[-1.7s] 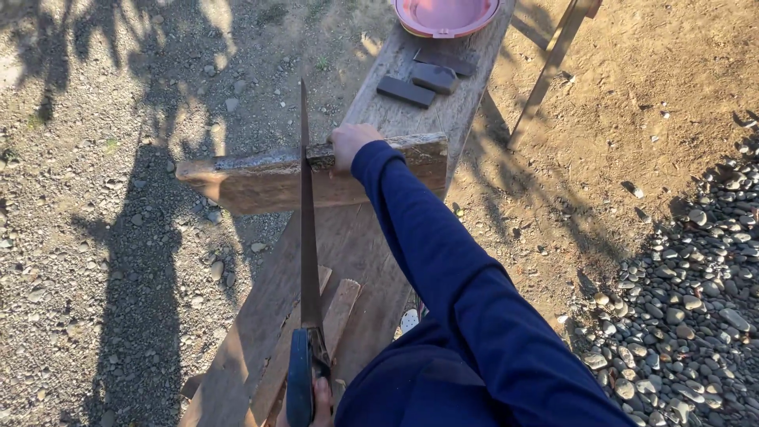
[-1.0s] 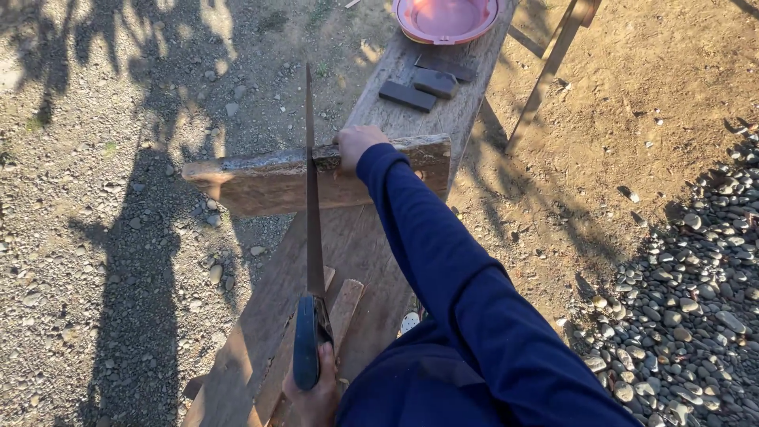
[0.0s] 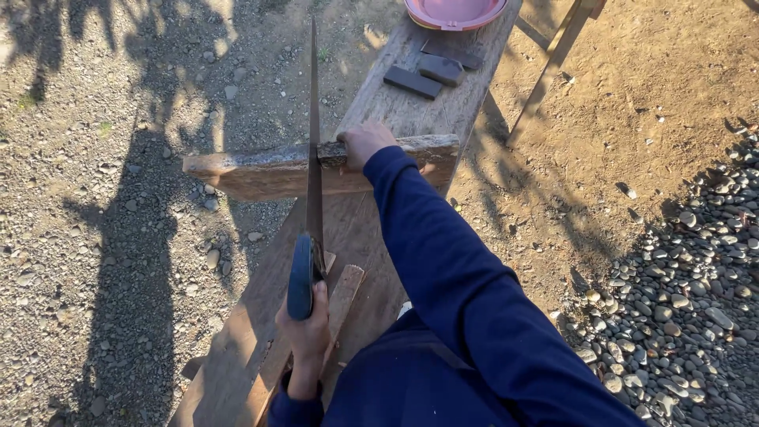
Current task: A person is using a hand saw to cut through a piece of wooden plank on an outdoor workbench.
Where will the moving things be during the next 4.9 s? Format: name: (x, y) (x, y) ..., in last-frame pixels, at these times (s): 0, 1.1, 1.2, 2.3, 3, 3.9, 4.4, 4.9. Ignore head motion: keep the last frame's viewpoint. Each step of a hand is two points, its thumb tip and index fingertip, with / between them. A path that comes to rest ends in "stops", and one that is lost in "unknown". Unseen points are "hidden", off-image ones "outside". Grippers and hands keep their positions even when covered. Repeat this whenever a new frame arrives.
hand saw with blue handle: (314, 184) (321, 187) (324, 209) (310, 157) (313, 160) (314, 169) (312, 185) (323, 216)
left hand: (320, 286)/(320, 294) (336, 291)/(334, 291) (340, 325)/(338, 328) (326, 247)/(327, 256) (330, 239)/(329, 245) (331, 239)/(329, 246) (330, 268)/(328, 273) (347, 307)/(343, 312)

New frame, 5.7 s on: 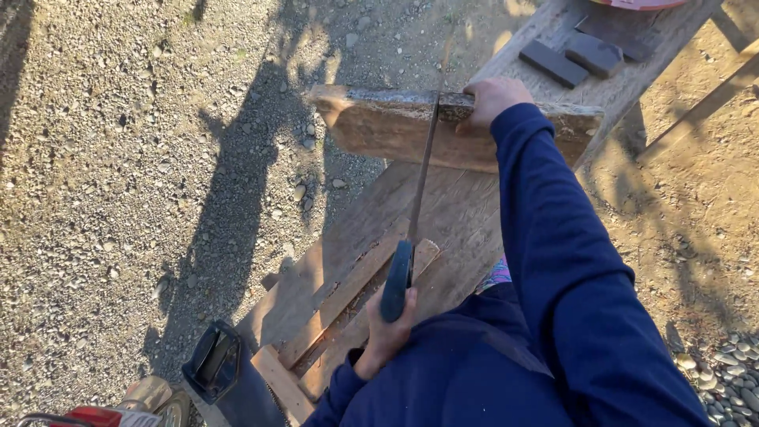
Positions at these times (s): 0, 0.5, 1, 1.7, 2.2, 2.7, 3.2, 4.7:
hand saw with blue handle: (421, 187) (421, 146) (426, 158) (424, 160) (420, 164) (415, 190) (416, 194) (428, 141)
left hand: (413, 285)/(408, 286) (395, 257)/(389, 266) (404, 271)/(399, 277) (404, 277)/(400, 275) (398, 276)/(392, 265) (397, 314)/(391, 317) (396, 317)/(389, 314) (410, 242)/(413, 247)
right hand: (457, 133)/(466, 92) (460, 128)/(475, 85) (458, 105)/(478, 92) (459, 94)/(473, 97) (456, 94)/(481, 105) (466, 78)/(485, 98) (474, 68)/(486, 92) (475, 79)/(484, 105)

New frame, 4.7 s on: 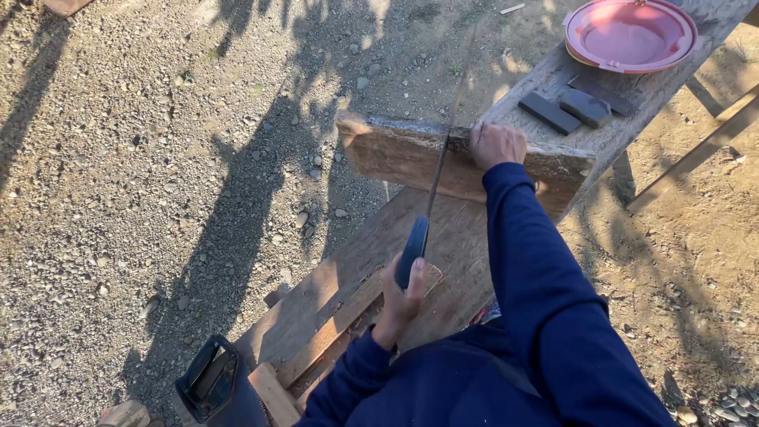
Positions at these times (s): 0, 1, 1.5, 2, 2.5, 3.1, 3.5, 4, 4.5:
hand saw with blue handle: (439, 168) (430, 198) (441, 159) (428, 195) (436, 177) (432, 203) (429, 193) (432, 188) (435, 164)
left hand: (420, 260)/(421, 266) (401, 299)/(403, 309) (421, 249)/(422, 257) (406, 284)/(409, 290) (423, 272)/(423, 275) (420, 305)/(419, 310) (414, 290)/(411, 297) (426, 283)/(422, 287) (428, 250)/(421, 254)
right hand: (479, 121)/(486, 143) (478, 123)/(483, 139) (478, 123)/(483, 137) (471, 140)/(478, 151) (473, 128)/(482, 141) (475, 121)/(484, 141) (473, 124)/(481, 136) (476, 121)/(483, 137) (474, 128)/(482, 140)

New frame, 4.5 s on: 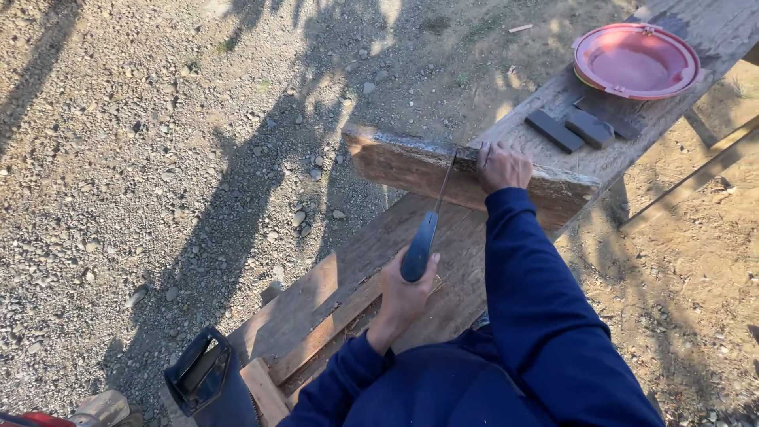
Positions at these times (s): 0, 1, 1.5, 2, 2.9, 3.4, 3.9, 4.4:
hand saw with blue handle: (448, 176) (448, 187) (451, 174) (440, 201) (449, 184) (444, 202) (454, 165) (445, 193)
left hand: (437, 260)/(428, 263) (437, 281)/(429, 280) (436, 255)/(430, 259) (422, 292)/(416, 284) (432, 267)/(427, 267) (424, 299)/(417, 300) (441, 248)/(436, 251) (427, 280)/(425, 280)

